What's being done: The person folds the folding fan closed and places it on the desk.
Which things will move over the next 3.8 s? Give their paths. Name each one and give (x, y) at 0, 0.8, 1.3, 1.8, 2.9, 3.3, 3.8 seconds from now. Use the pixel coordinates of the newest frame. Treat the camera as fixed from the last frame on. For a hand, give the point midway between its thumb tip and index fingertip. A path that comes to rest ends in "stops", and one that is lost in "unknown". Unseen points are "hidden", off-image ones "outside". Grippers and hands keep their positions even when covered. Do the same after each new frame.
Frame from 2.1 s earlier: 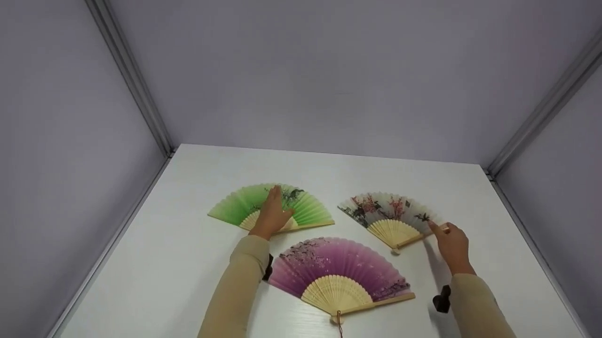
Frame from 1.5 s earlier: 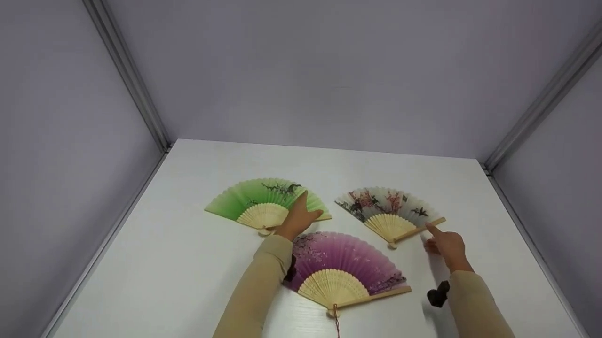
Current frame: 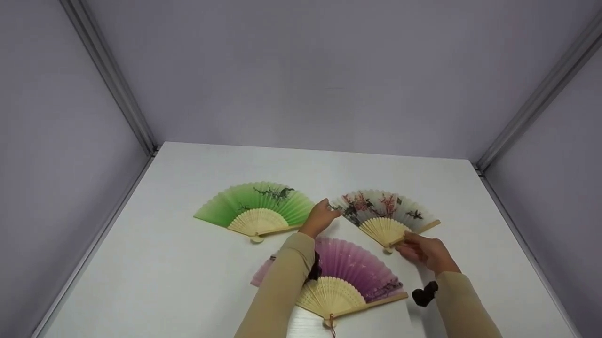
white floral folding fan: (384, 214) (385, 215) (381, 213) (370, 214) (349, 218) stops
left hand: (335, 203) (336, 199) (326, 192) (312, 195) (307, 223) stops
right hand: (401, 234) (399, 235) (395, 236) (386, 240) (366, 245) stops

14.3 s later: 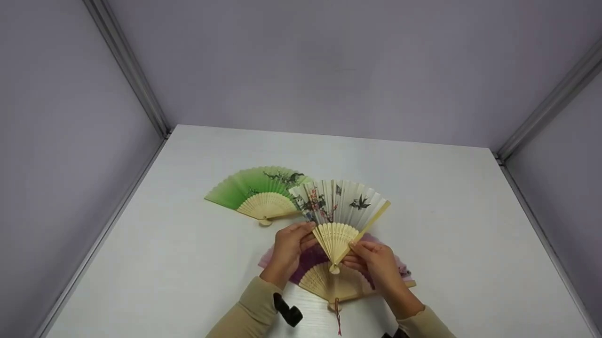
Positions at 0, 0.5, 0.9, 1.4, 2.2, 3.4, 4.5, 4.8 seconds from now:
left hand: (316, 222) (318, 224) (320, 225) (324, 226) (325, 227) (327, 229) stops

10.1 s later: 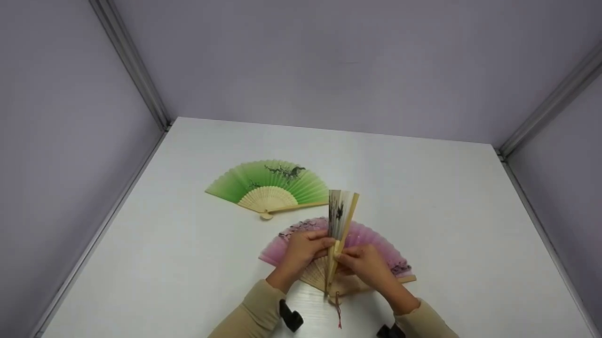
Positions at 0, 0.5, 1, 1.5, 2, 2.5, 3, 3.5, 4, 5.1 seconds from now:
left hand: (335, 233) (336, 233) (335, 232) (335, 232) (333, 231) (332, 230) (330, 228) (331, 228) (331, 227) (308, 245)
right hand: (333, 254) (333, 255) (332, 255) (333, 253) (333, 249) (333, 247) (334, 244) (334, 243) (334, 242) (344, 241)

